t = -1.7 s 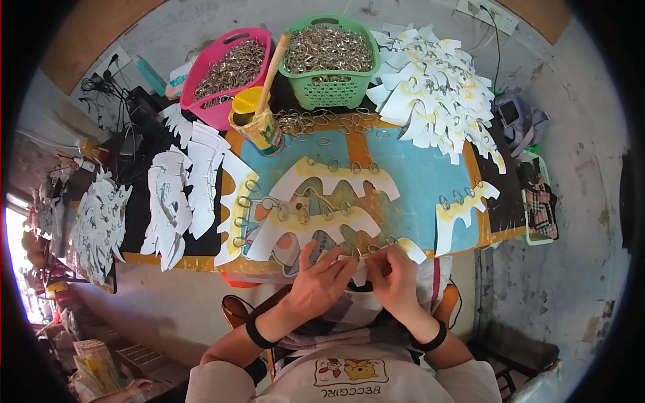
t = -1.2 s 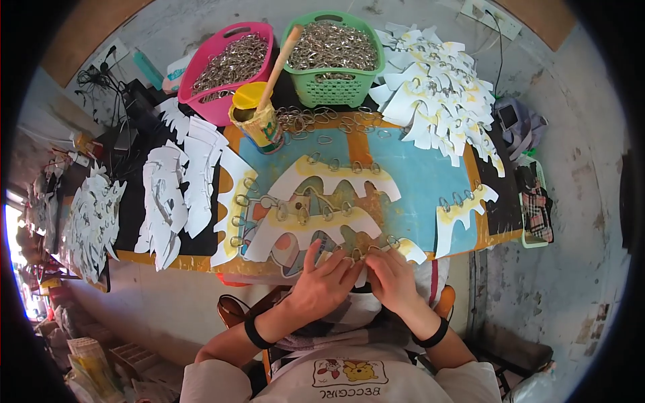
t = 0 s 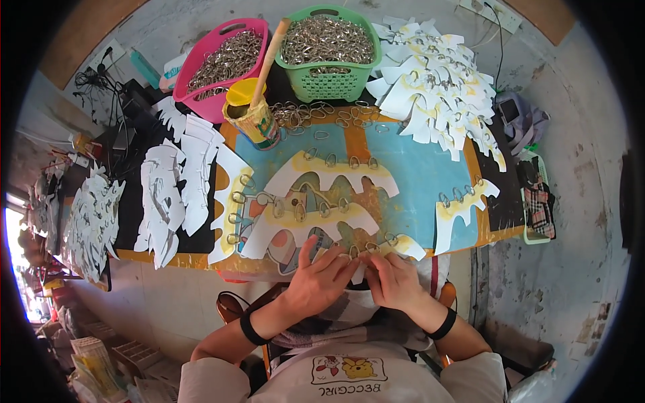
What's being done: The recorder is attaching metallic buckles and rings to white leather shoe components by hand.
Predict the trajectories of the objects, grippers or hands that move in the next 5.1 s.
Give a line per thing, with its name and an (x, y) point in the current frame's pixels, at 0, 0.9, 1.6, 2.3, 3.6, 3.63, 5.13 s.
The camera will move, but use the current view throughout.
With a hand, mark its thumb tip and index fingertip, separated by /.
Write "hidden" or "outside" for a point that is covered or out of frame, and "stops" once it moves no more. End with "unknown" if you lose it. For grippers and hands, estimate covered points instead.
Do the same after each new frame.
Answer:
white leather shoe piece with metal rings: (360, 264) (357, 263) (346, 261) (336, 258) (336, 267) stops
left hand: (341, 273)/(357, 260) (337, 273)/(347, 265) (347, 285)/(346, 267) (340, 261)/(336, 275) (327, 249)/(334, 250) (327, 248)/(335, 249) (342, 256)/(336, 273)
right hand: (371, 272)/(367, 256) (373, 274)/(364, 261) (355, 259)/(356, 242) (354, 254)/(347, 215) (344, 273)/(355, 273) (346, 271)/(356, 272) (360, 313)/(366, 302)

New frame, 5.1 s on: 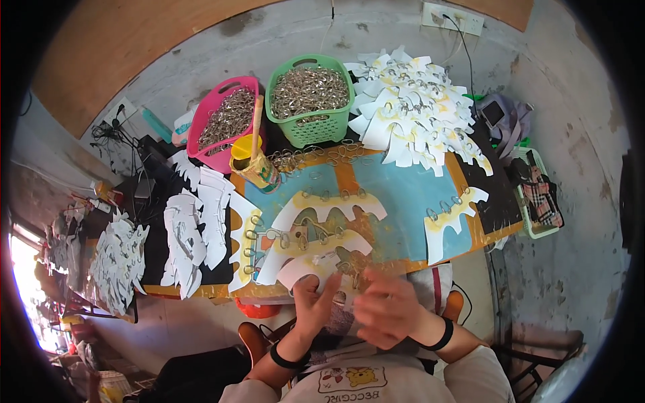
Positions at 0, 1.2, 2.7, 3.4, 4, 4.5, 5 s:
white leather shoe piece with metal rings: (339, 281) (348, 284) (331, 290) (344, 286) (343, 260) (340, 258) (330, 285)
left hand: (341, 275)/(337, 290) (346, 290)/(349, 278) (335, 290)/(330, 302) (351, 288)/(339, 305) (354, 269)/(348, 288) (356, 267)/(349, 284) (329, 285)/(328, 295)
right hand: (357, 319)/(360, 309) (357, 287)/(359, 280) (474, 247)/(477, 257) (476, 225)/(472, 228) (475, 236)/(470, 235) (446, 202)/(441, 200) (494, 233)/(504, 226)

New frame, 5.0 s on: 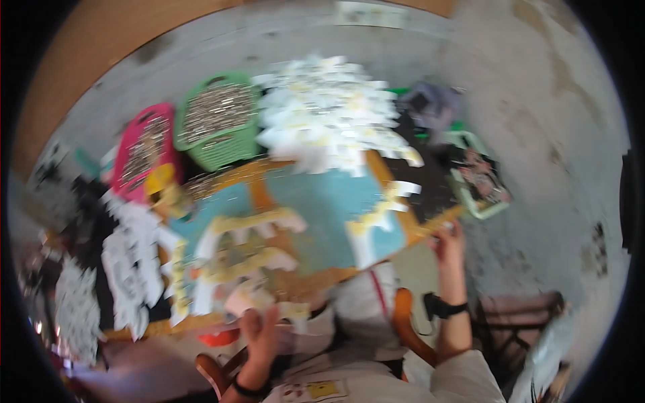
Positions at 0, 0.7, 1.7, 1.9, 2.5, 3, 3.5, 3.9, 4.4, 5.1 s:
white leather shoe piece with metal rings: (270, 307) (291, 313) (289, 318) (290, 314) (314, 304) (307, 304) (288, 302) (292, 308) (303, 290) (306, 293)
left hand: (268, 307)/(270, 317) (295, 311)/(293, 317) (286, 316)/(289, 308) (285, 314)/(283, 301) (303, 305)/(301, 301) (308, 306)/(302, 304) (291, 307)/(280, 296) (300, 318)/(281, 300) (302, 294)/(298, 276) (300, 295)/(305, 292)
right hand: (441, 227)/(451, 217) (479, 201)/(473, 200) (312, 323)/(309, 319) (310, 313)/(301, 299) (326, 305)/(321, 294) (323, 296)/(321, 289) (310, 307)/(310, 296) (313, 300)/(314, 296) (316, 285)/(311, 282) (332, 290)/(313, 281)

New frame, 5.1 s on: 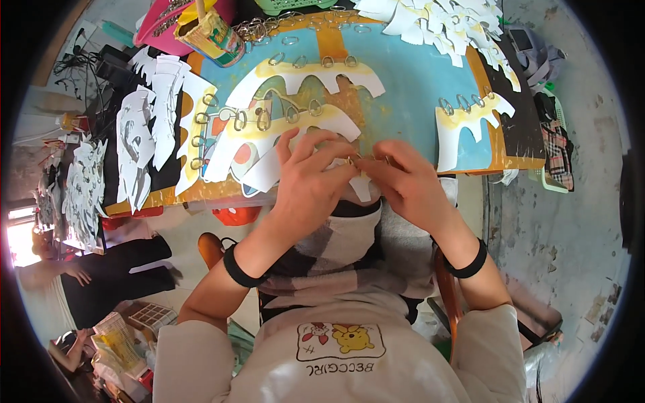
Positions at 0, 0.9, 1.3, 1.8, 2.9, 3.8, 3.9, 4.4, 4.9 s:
white leather shoe piece with metal rings: (355, 173) (351, 174) (348, 162) (341, 166) (344, 166) (350, 171) (351, 171) (353, 178) (345, 196)
left hand: (345, 175)/(353, 171) (335, 179)/(351, 168) (343, 162)/(349, 152) (340, 179)/(346, 155) (334, 180)/(345, 169) (331, 187)/(343, 169) (330, 190)/(345, 171) (335, 201)/(351, 176) (337, 202)/(339, 194)
right hand: (387, 180)/(368, 159) (381, 192)/(366, 164) (373, 184)/(372, 159) (373, 193)/(363, 175) (368, 178)/(350, 155) (397, 189)/(390, 161) (395, 192)/(383, 164) (381, 196)/(375, 170) (371, 207)/(370, 198)

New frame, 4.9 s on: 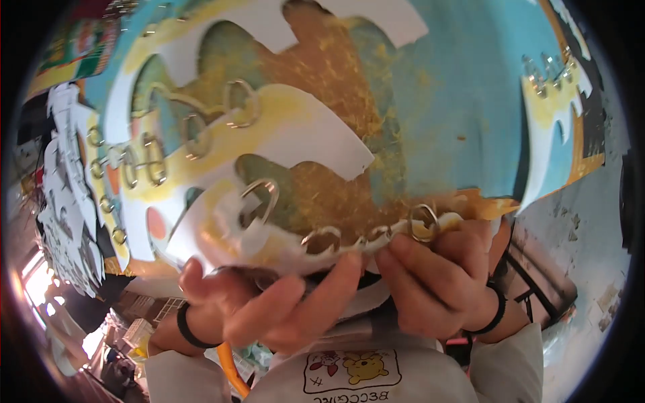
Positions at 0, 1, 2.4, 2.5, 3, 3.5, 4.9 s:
white leather shoe piece with metal rings: (348, 254) (336, 245) (366, 396) (360, 396) (344, 387) (356, 320) (381, 346)
left hand: (335, 263)/(337, 250) (314, 296)/(333, 272) (356, 400)/(356, 381) (356, 392)/(350, 372) (340, 364)/(333, 344) (377, 333)/(392, 294) (380, 323)/(371, 312)
right hand: (393, 266)/(393, 268) (388, 226)/(400, 211) (402, 398)/(417, 387) outside/(417, 393) (434, 402)/(421, 388) (467, 389)/(446, 379) (416, 376)/(440, 360)

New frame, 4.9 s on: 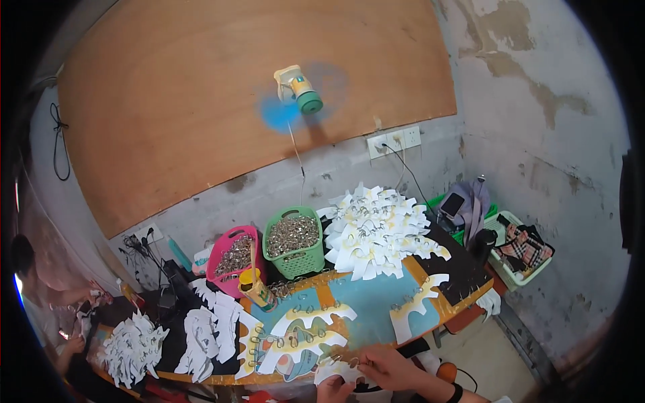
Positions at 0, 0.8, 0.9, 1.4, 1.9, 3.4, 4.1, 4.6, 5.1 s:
white leather shoe piece with metal rings: (352, 372) (355, 368) (355, 369) (349, 377) (343, 365) (351, 362) (345, 365) (338, 363) (353, 362)
left hand: (352, 370)/(354, 379) (354, 366)/(362, 379) (355, 367)/(363, 377) (350, 378)/(355, 377) (348, 364)/(339, 352) (350, 362)/(348, 355) (348, 368)/(341, 361) (356, 395)/(344, 400) (361, 359)/(360, 346)
right hand: (359, 369)/(368, 367) (367, 365)/(370, 365) (367, 363)/(368, 363) (364, 360)/(367, 365) (364, 368)/(367, 368) (367, 358)/(365, 353) (361, 362)/(361, 354) (364, 352)/(363, 349) (373, 357)/(371, 354)

